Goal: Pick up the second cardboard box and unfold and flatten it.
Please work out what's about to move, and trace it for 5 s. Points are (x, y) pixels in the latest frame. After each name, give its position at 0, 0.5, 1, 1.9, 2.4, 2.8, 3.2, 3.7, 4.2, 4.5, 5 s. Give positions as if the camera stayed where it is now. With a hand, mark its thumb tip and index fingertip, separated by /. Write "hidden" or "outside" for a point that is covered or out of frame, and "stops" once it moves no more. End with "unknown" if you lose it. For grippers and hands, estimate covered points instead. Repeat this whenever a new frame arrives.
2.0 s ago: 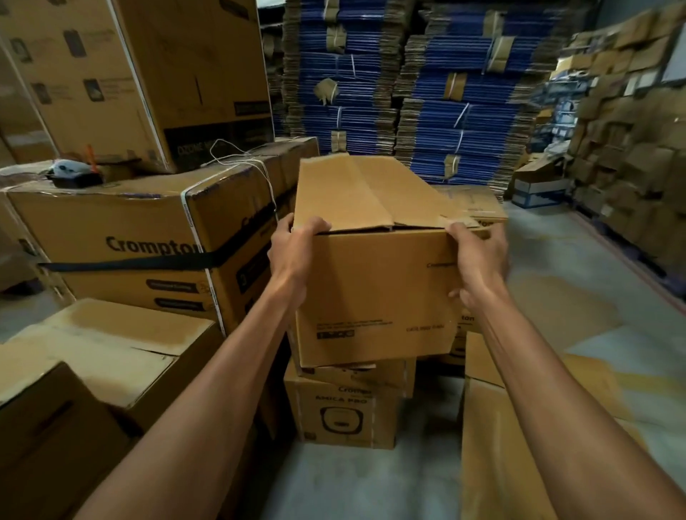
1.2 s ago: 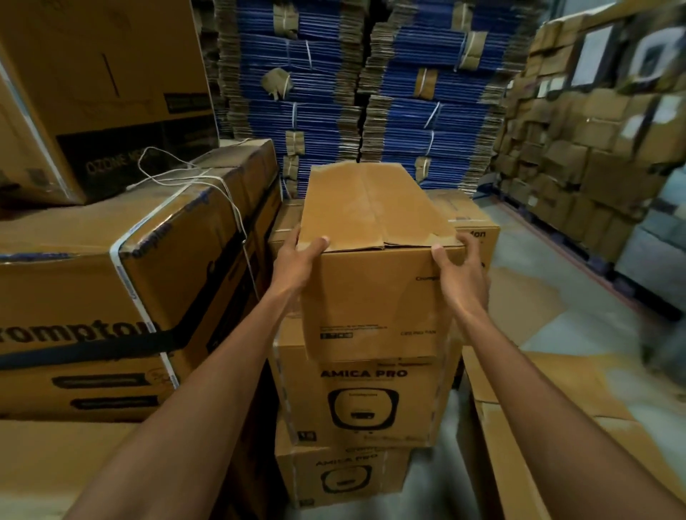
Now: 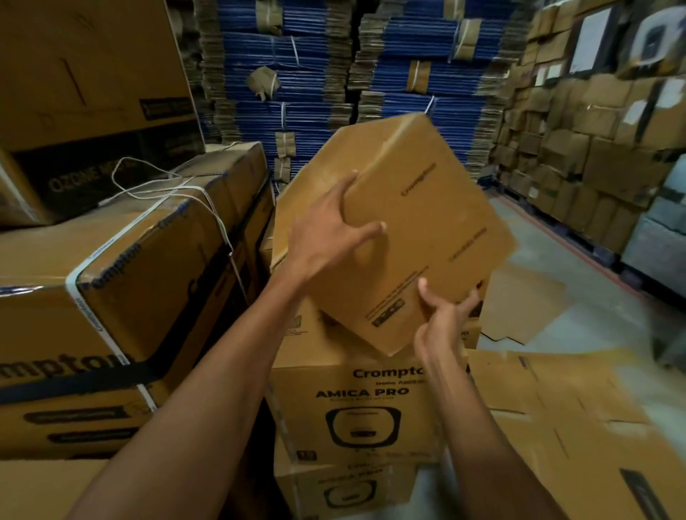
brown Crompton ceiling fan cardboard box: (391, 231) (360, 213) (379, 271) (381, 268) (389, 271) (395, 272) (389, 273) (387, 271) (382, 269) (390, 272) (393, 271)
left hand: (385, 222)/(356, 169) (354, 275)/(310, 277) (395, 370)/(400, 377) (370, 238)/(370, 242) (403, 247)/(394, 250) (413, 245)/(401, 226) (424, 234)/(397, 201) (436, 240)/(411, 177) (478, 326)/(447, 280) (469, 358)/(456, 290) (426, 278)/(407, 271)
right hand: (416, 285)/(462, 279) (383, 180)/(387, 120) (370, 297)/(353, 249) (369, 235)/(371, 227) (383, 227)/(383, 225) (394, 198)/(397, 201) (405, 177)/(408, 192) (411, 173)/(410, 191) (430, 246)/(414, 241) (426, 242)/(416, 235) (423, 253)/(416, 260)

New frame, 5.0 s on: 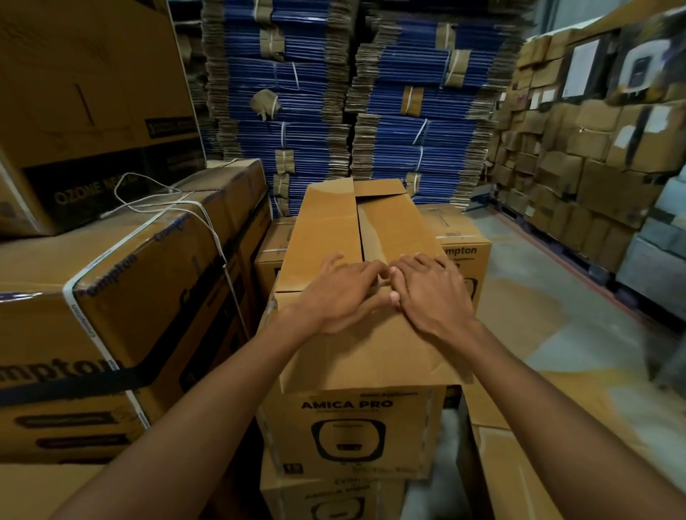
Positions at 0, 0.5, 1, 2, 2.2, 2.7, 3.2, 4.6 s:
brown Crompton ceiling fan cardboard box: (370, 284) (352, 284) (372, 288) (395, 284) (403, 287) (404, 284) (414, 280) (408, 280)
left hand: (397, 291)/(383, 285) (290, 257)/(272, 241) (315, 296)/(340, 277) (380, 299)/(370, 268) (392, 287)/(380, 285) (278, 249)/(245, 241) (284, 256)/(253, 247) (277, 256)/(260, 244)
right hand: (397, 268)/(394, 275) (389, 269)/(391, 269) (444, 257)/(442, 249) (429, 303)/(428, 275) (396, 294)/(395, 270) (389, 296)/(395, 277) (364, 262)/(369, 246) (421, 250)/(422, 257)

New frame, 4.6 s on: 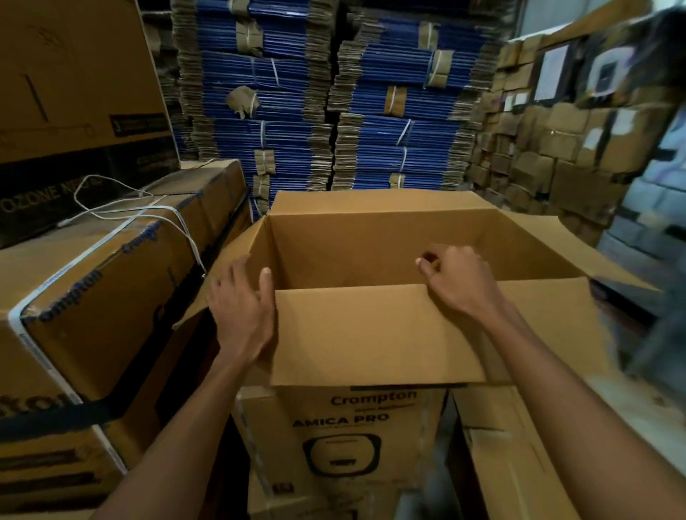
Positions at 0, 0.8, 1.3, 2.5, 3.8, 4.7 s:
brown Crompton ceiling fan cardboard box: (407, 289) (384, 298) (392, 282) (380, 303) (368, 295) (359, 299)
left hand: (265, 268)/(244, 254) (271, 385)/(274, 370) (291, 343)/(252, 331) (263, 262)/(226, 235) (279, 200)/(245, 175) (265, 268)/(239, 245)
right hand: (420, 258)/(421, 264) (567, 364)/(553, 348) (515, 323)/(539, 305) (513, 257)/(526, 233) (395, 285)/(406, 307) (398, 260)/(410, 281)

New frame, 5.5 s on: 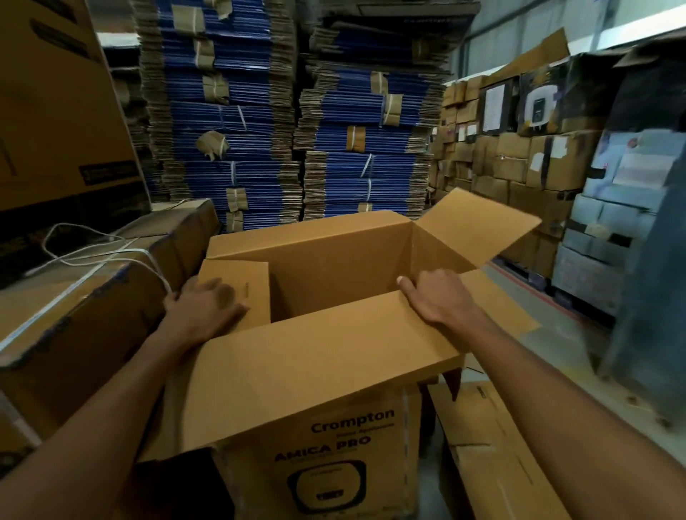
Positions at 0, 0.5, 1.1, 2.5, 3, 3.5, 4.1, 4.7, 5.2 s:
brown Crompton ceiling fan cardboard box: (338, 316) (347, 317) (336, 312) (353, 252) (313, 277) (340, 297) (378, 321) (555, 343) (609, 415)
left hand: (247, 302)/(234, 289) (244, 269)/(244, 256) (189, 310)/(203, 327) (310, 226)/(327, 189) (260, 232)/(263, 248) (243, 255)/(251, 261) (321, 323)/(329, 317) (504, 356)/(510, 343) (586, 449)/(581, 438)
right hand: (401, 274)/(420, 302) (360, 301)/(378, 311) (349, 299)/(352, 277) (323, 227)/(339, 222) (223, 220)/(238, 198) (248, 313)/(258, 319) (473, 326)/(460, 326) outside/(685, 379) outside

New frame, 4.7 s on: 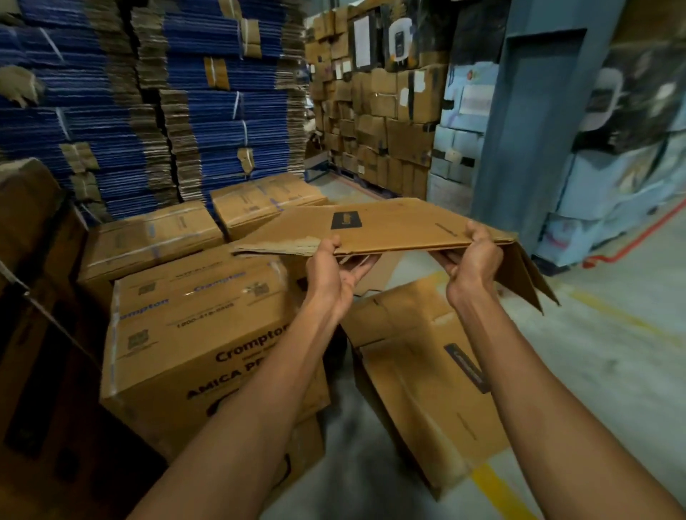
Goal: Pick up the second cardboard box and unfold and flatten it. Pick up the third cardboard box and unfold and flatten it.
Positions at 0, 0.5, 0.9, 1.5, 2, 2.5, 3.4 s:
brown Crompton ceiling fan cardboard box: (386, 231) (445, 268) (436, 301) (441, 365) (397, 363) stops
left hand: (343, 243)/(349, 234) (417, 303)/(415, 297) (430, 358)/(425, 353) (457, 449)/(466, 458) (399, 399)/(399, 399) (199, 410)/(200, 405) unknown
right hand: (463, 229)/(455, 232) (496, 277)/(494, 276) (486, 329)/(486, 327) (504, 418)/(501, 414) (440, 390)/(434, 386) (256, 381)/(249, 383) unknown

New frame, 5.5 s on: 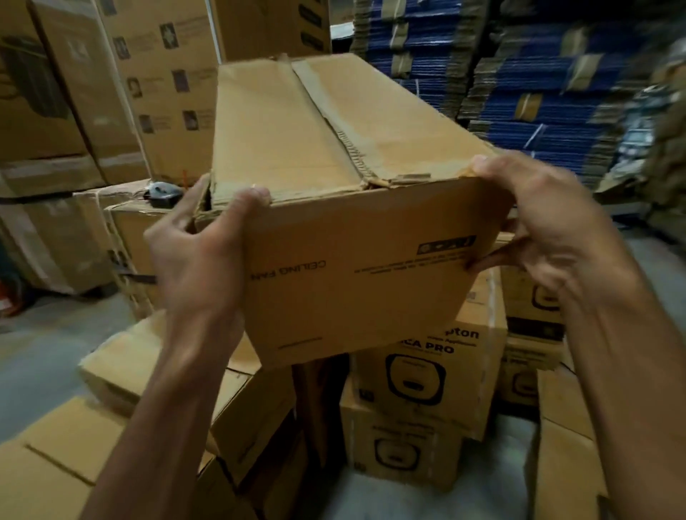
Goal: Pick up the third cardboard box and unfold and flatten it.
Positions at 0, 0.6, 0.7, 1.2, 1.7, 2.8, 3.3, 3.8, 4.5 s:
brown ceiling fan cardboard box with pale worn seams: (354, 214) (438, 267) (442, 276) (439, 278) (441, 260) (457, 251) (462, 211) (439, 265) (442, 265)
left hand: (255, 186)/(240, 189) (347, 238)/(339, 226) (355, 245)/(347, 236) (388, 244)/(378, 239) (399, 220)/(387, 211) (451, 233)/(458, 194) (413, 219)/(400, 213) (431, 305)/(443, 310) (432, 220)/(430, 216)
right hand: (476, 159)/(469, 155) (501, 248)/(518, 240) (500, 257)/(507, 253) (489, 250)/(505, 249) (483, 217)/(503, 225) (445, 287)/(471, 301) (480, 182)/(507, 146) (418, 243)/(404, 217) (429, 223)/(437, 215)

